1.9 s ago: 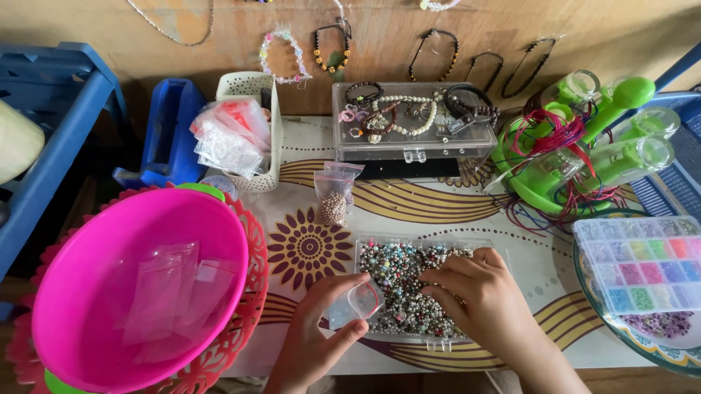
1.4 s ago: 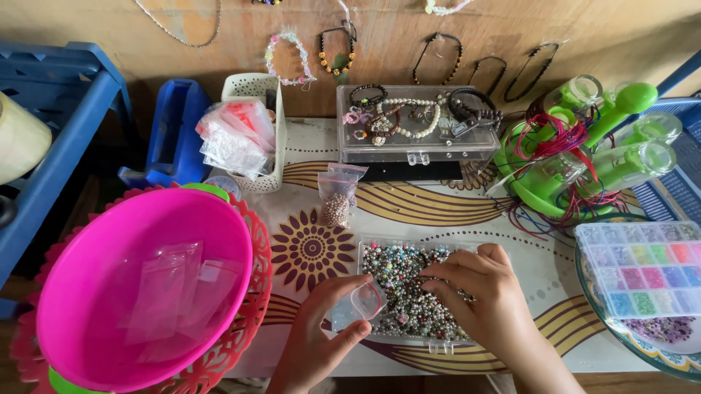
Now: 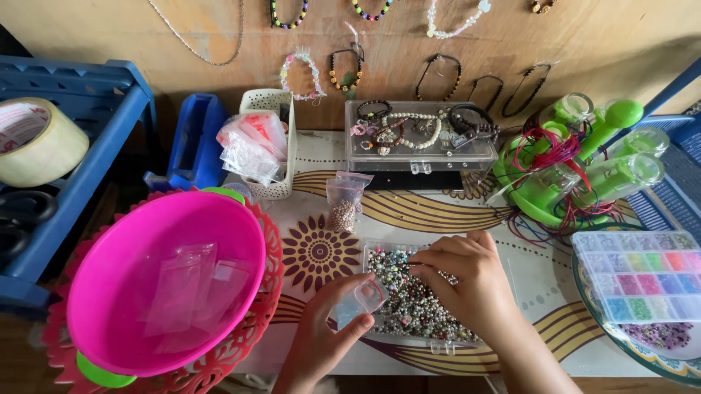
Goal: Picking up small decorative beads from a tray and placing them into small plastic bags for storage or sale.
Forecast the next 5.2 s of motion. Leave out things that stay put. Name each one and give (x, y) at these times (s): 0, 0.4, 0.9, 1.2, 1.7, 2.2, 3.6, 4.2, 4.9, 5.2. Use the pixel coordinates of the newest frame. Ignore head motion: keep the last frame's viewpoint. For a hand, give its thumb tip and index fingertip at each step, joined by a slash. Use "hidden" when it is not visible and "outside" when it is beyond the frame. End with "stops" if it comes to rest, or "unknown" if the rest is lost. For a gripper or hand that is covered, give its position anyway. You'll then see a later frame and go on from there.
black metal tweezers: (416, 264) (416, 249) (434, 263) (418, 258) (409, 262) (409, 246) (411, 253) (415, 258) (415, 267) (421, 259)
right hand: (412, 269)/(411, 264) (414, 252)/(421, 248) (439, 271)/(438, 266) (420, 262)/(418, 256) (412, 264)/(413, 264) (410, 251)/(411, 241) (409, 256)/(410, 253) (414, 260)/(415, 253) (409, 272)/(408, 259) (423, 263)/(423, 256)

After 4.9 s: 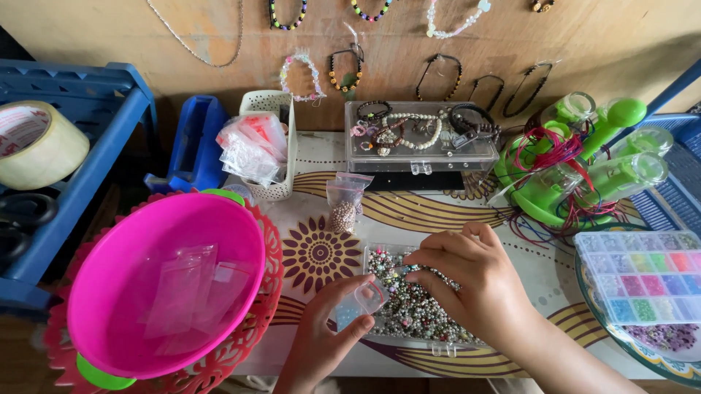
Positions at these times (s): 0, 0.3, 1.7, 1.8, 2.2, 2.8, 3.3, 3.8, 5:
black metal tweezers: (416, 268) (423, 260) (426, 254) (427, 255) (417, 260) (420, 261) (421, 264) (420, 252) (449, 243)
right hand: (410, 273)/(409, 260) (424, 264)/(425, 257) (429, 258)/(433, 256) (428, 259)/(430, 255) (409, 266)/(412, 261) (416, 261)/(422, 264) (416, 268)/(419, 267) (413, 256)/(416, 249) (455, 250)/(454, 236)

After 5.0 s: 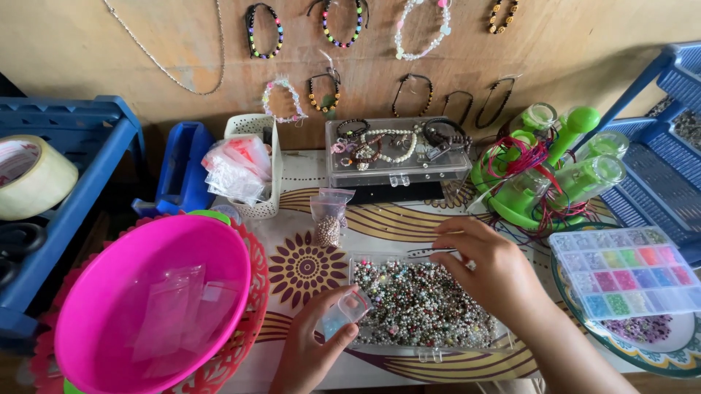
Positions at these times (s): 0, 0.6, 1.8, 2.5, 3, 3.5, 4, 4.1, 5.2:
black metal tweezers: (429, 251) (441, 261) (427, 260) (428, 262) (394, 298) (380, 307) (384, 306) (384, 306) (422, 260)
right hand: (435, 257)/(434, 244) (443, 267)/(447, 268) (422, 267)/(425, 256) (442, 267)/(441, 267) (390, 303)/(393, 298) (378, 311)/(384, 308) (380, 308)/(383, 308) (380, 307)/(384, 307) (425, 264)/(428, 262)

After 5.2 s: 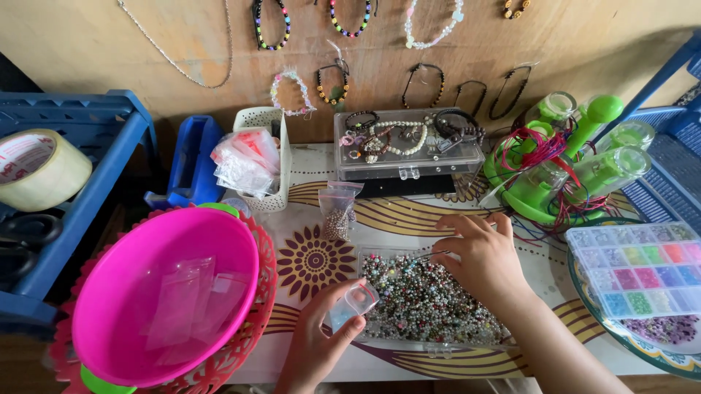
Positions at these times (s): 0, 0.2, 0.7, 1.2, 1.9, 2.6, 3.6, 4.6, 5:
black metal tweezers: (430, 254) (425, 252) (431, 255) (423, 259) (429, 263) (439, 264) (470, 270) (444, 273) hidden
right hand: (433, 257)/(437, 256) (423, 257)/(428, 251) (430, 259)/(435, 257) (418, 264)/(425, 260) (426, 265)/(430, 266) (432, 272)/(437, 266) (481, 278)/(488, 276) (461, 280)/(454, 273) (467, 276)/(467, 265)

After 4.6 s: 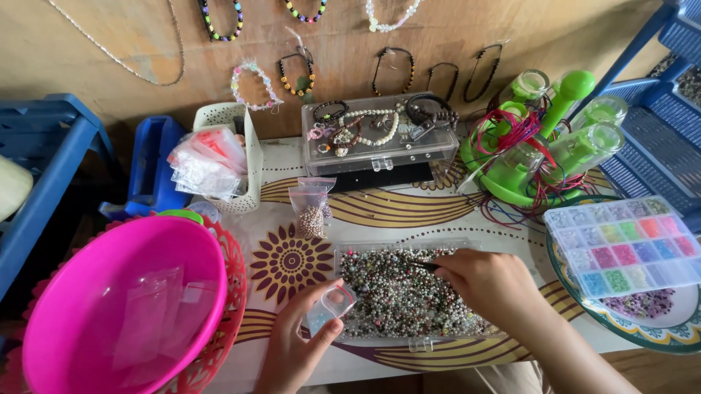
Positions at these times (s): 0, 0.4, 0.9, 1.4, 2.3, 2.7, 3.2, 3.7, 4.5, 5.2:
small clear zip bag with light blue beads: (329, 309) (330, 308) (330, 307) (322, 301) (322, 300) (322, 299) (321, 299) (323, 297) (323, 298) (318, 297)
black metal tweezers: (425, 265) hidden hidden hidden (415, 299) (488, 305) (484, 261) (462, 260) (436, 253) (411, 290)
left hand: (341, 321)/(339, 281) (341, 320)/(341, 280) (341, 319)/(340, 280) (332, 310)/(334, 275) (333, 310)/(332, 275) (330, 311)/(329, 276) (328, 311)/(325, 275) (331, 311)/(327, 273) (331, 311)/(331, 274) (323, 307)/(328, 271)
right hand: (442, 271)/(435, 264) (448, 266)/(449, 254) (411, 285)/(370, 289) (401, 263)/(369, 254) (424, 298)/(419, 296) (485, 293)/(481, 301) (481, 246)/(472, 255) (479, 257)/(474, 257) (455, 259)/(453, 260) (429, 272)/(402, 283)

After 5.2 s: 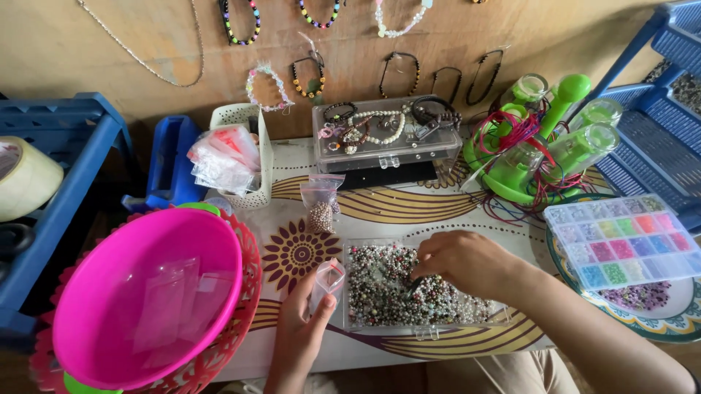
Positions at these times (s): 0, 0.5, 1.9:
black metal tweezers: (415, 283) hidden (437, 284)
left hand: (332, 295)/(336, 264) (329, 294)/(335, 264) (312, 288)/(331, 262)
right hand: (432, 266)/(407, 277) (391, 254)/(378, 252) (453, 282)/(450, 281)

